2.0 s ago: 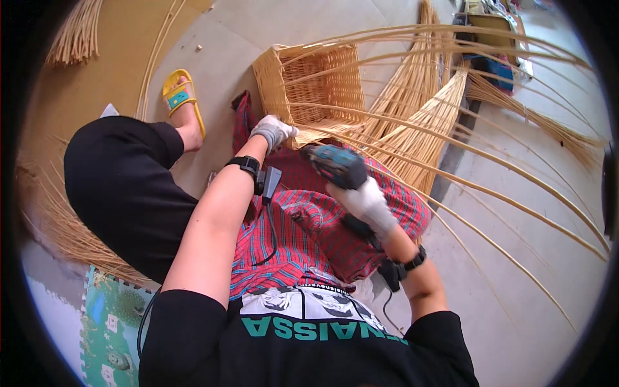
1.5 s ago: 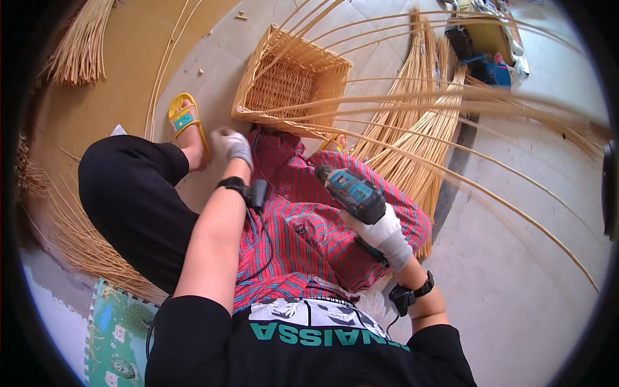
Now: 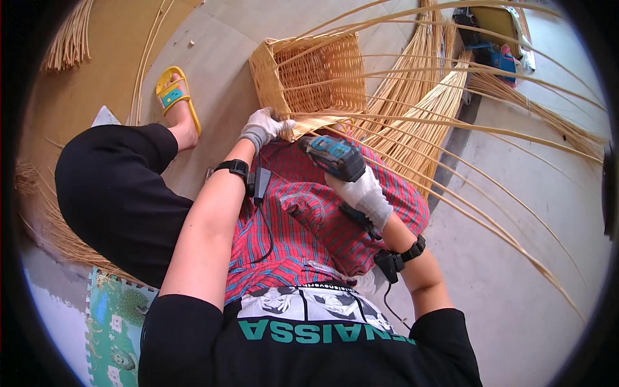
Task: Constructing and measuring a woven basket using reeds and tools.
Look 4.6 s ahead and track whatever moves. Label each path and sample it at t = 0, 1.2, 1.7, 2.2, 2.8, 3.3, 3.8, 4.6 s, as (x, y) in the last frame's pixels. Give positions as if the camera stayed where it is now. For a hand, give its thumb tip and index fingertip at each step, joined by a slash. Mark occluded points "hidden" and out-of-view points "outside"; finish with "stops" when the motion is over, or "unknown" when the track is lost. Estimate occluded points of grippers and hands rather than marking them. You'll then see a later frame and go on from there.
woven wicker basket: (309, 85) (313, 80) (311, 74) (310, 58) (355, 81) stops
teal and black cordless drill: (336, 158) (387, 190) (350, 177) (427, 274) (409, 258) (323, 255) (327, 256) (344, 269)
left hand: (294, 123)/(278, 115) (302, 139)/(300, 128) (244, 78)/(250, 87) (229, 67)/(237, 67) (396, 259)/(383, 254) (384, 254)/(370, 241) (393, 245)/(385, 228) (191, 318)/(182, 297)
right hand: (327, 174)/(327, 156) (349, 210)/(350, 180) (336, 199)/(342, 178) (393, 279)/(403, 244) (391, 258)/(390, 235) (323, 243)/(319, 246) (328, 254)/(330, 255) (314, 321)/(309, 315)

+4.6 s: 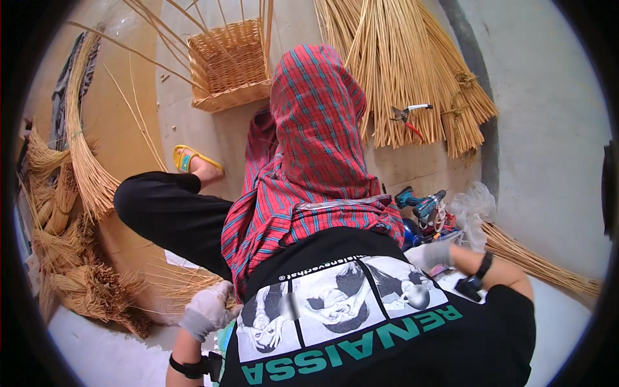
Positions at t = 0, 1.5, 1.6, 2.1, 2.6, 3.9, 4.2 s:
left hand: (242, 307)/(233, 292) (245, 321)/(250, 315) (243, 319)/(248, 312) (215, 280)/(218, 272) (298, 224)/(302, 200) (291, 230)/(302, 212) (300, 241)/(318, 224)
right hand: (402, 277)/(397, 272) (398, 289)/(400, 279) (401, 282)/(402, 273) (384, 242)/(392, 229) (365, 273)/(368, 272) (372, 231)/(374, 219) (388, 242)/(389, 227)

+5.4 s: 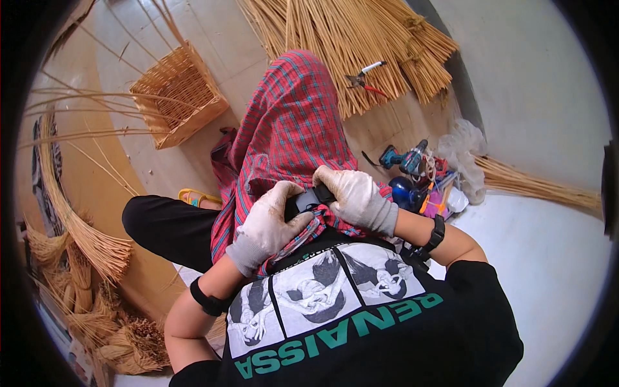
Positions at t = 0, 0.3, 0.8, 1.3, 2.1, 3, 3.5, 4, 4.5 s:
left hand: (311, 217)/(301, 193) (315, 215)/(306, 192) (309, 203)/(293, 172) (327, 211)/(322, 184) (328, 216)/(332, 192) (331, 233)/(319, 210) (333, 190)/(327, 195) (330, 167)/(331, 200) (337, 195)/(337, 199)
right hand: (323, 200)/(318, 181) (327, 200)/(323, 184) (337, 188)/(338, 175) (332, 203)/(331, 178) (359, 194)/(350, 199) (356, 207)/(368, 210) (356, 242)/(341, 226) (342, 205)/(349, 201) (341, 204)/(350, 205)

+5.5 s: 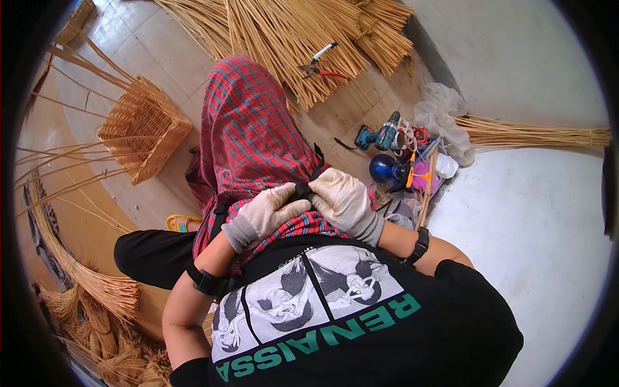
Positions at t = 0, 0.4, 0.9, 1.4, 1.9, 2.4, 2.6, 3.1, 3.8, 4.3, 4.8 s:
left hand: (306, 208)/(306, 198) (296, 203)/(295, 177) (272, 186)/(278, 187) (269, 179)/(271, 197) (208, 182)/(219, 174) (234, 245)/(222, 234) (221, 244)/(215, 233) (197, 254)/(191, 247) (194, 256)/(190, 253) (199, 268)/(195, 262) (256, 288)/(232, 285)
right hand: (311, 198)/(315, 192) (312, 193)/(319, 188) (308, 193)/(306, 185) (319, 194)/(324, 190) (297, 184)/(286, 169) (243, 217)/(212, 199) (236, 223)/(195, 198) (202, 254)/(172, 243) (195, 244)/(179, 230) (181, 252)/(166, 238) (168, 233)/(160, 227)

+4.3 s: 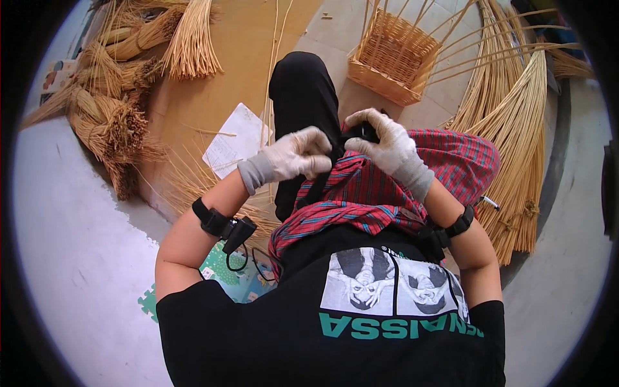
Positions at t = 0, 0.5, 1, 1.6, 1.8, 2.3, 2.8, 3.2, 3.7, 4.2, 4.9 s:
left hand: (327, 167)/(327, 159) (314, 231)/(303, 202) (327, 213)/(311, 194) (323, 217)/(317, 201) (322, 219)/(315, 201) (315, 228)/(305, 212) (306, 235)/(300, 220) (320, 216)/(316, 197) (417, 167)/(403, 137) (397, 173)/(393, 135) (414, 168)/(402, 168)
right hand: (347, 146)/(353, 123) (357, 125)/(359, 113) (364, 146)/(362, 122) (343, 186)/(332, 176) (336, 194)/(331, 184) (380, 151)/(369, 142) (439, 86)/(420, 90) (446, 84)/(425, 86) (454, 76)/(431, 73) (448, 67)/(422, 65) (429, 69)/(399, 71)

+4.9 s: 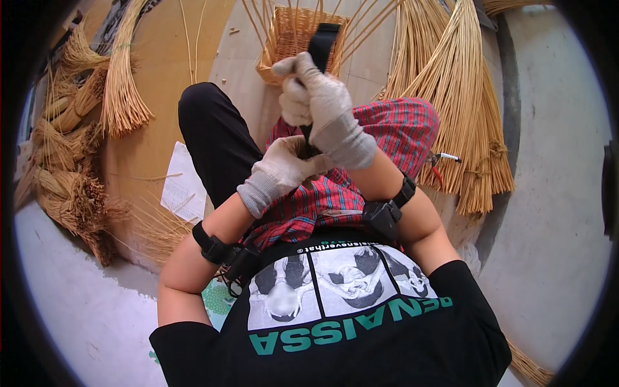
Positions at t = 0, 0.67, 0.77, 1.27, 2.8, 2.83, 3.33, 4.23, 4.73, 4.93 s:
left hand: (331, 156)/(323, 159) (282, 155)/(287, 126) (275, 151)/(279, 118) (223, 137)/(253, 128) (216, 187)/(232, 187) (216, 187)/(230, 184) (263, 236)/(254, 222) (271, 244)/(261, 221) stops
right hand: (308, 53)/(277, 68) (278, 173)/(274, 117) (284, 192)/(283, 141) (269, 178)/(274, 155) (306, 224)/(296, 195) (302, 223)/(289, 190) (269, 106)/(253, 114) (257, 206)/(248, 207) (265, 224)/(267, 222) (265, 222)/(268, 219)

